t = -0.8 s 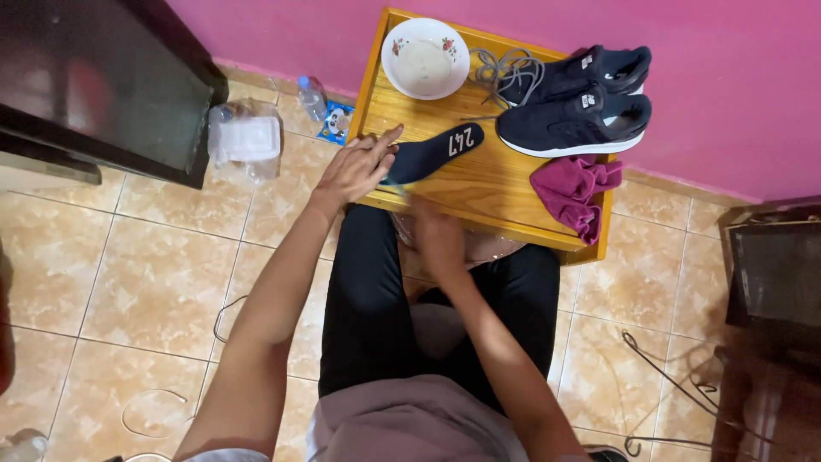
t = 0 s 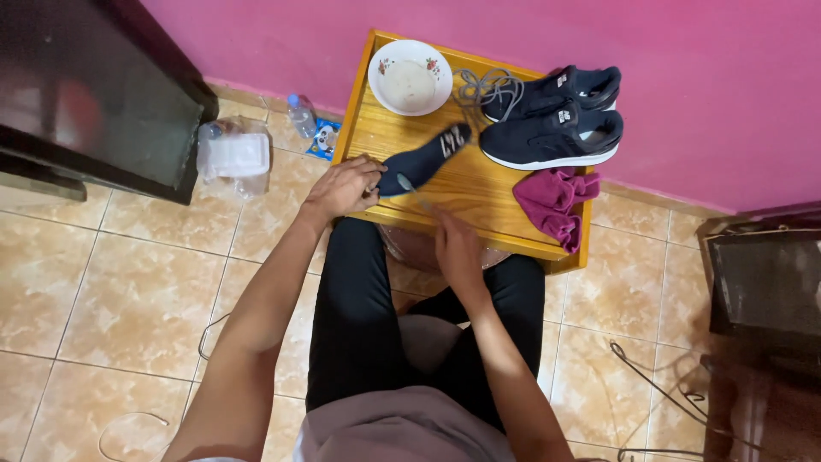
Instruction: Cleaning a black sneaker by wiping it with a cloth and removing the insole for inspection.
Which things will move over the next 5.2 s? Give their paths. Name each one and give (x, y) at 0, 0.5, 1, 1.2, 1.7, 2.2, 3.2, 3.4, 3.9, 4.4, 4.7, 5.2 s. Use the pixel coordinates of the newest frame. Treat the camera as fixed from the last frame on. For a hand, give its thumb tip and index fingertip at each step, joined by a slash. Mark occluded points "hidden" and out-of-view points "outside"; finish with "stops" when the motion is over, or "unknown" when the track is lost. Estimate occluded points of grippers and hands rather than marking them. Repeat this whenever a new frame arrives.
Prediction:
toothbrush: (422, 201) (407, 213) (406, 212) (454, 194) (408, 215) (478, 181) (481, 182) (468, 191) (430, 207) (430, 201) (426, 204) (415, 217)
left hand: (380, 193)/(368, 189) (371, 192)/(383, 173) (368, 193)/(379, 176) (368, 194)/(379, 176) (380, 196)/(381, 176) (384, 198)/(382, 176) (382, 202)/(380, 175) (382, 202)/(377, 176) (382, 202)/(378, 176) (383, 201)/(379, 168) stops
right hand: (437, 226)/(428, 208) (430, 236)/(422, 233) (421, 232)/(411, 222) (468, 222)/(463, 200) (426, 242)/(416, 225) (480, 212)/(474, 188) (488, 214)/(484, 203) (481, 218)/(474, 204) (446, 228)/(434, 215) (441, 226)/(432, 207) (440, 226)/(429, 206) (434, 240)/(424, 228)

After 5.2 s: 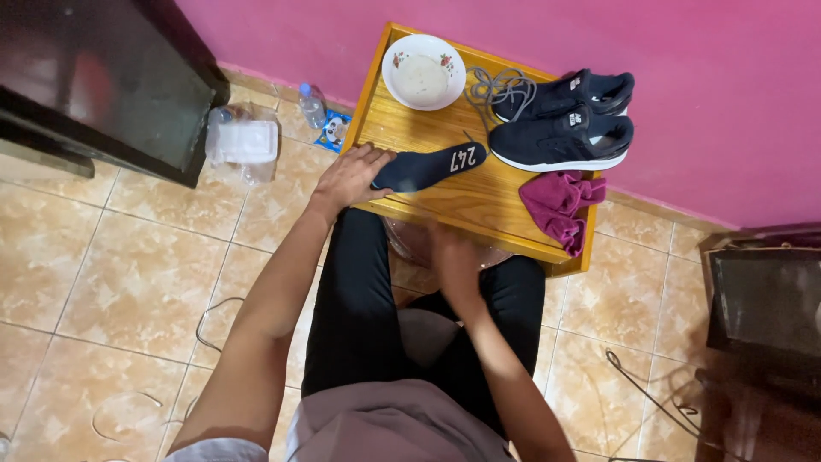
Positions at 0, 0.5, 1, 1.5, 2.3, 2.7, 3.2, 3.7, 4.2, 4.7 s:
toothbrush: (422, 210) (485, 181) (424, 191) (500, 182) (429, 199) (399, 200) (420, 179) (424, 180) (394, 198) (398, 199)
left hand: (391, 194)/(393, 156) (390, 194)/(391, 168) (388, 193)/(391, 168) (388, 193)/(391, 167) (389, 194)/(391, 167) (389, 193)/(392, 151) (387, 192)/(399, 140) (388, 191)/(398, 141) (386, 192)/(399, 147) (388, 195)/(400, 148)
right hand: (440, 235)/(430, 222) (493, 209)/(490, 182) (437, 219)/(426, 201) (508, 213)/(504, 190) (435, 221)/(426, 209) (418, 227)/(402, 202) (431, 208)/(422, 183) (435, 204)/(425, 183) (404, 225)/(395, 201) (415, 231)/(406, 200)

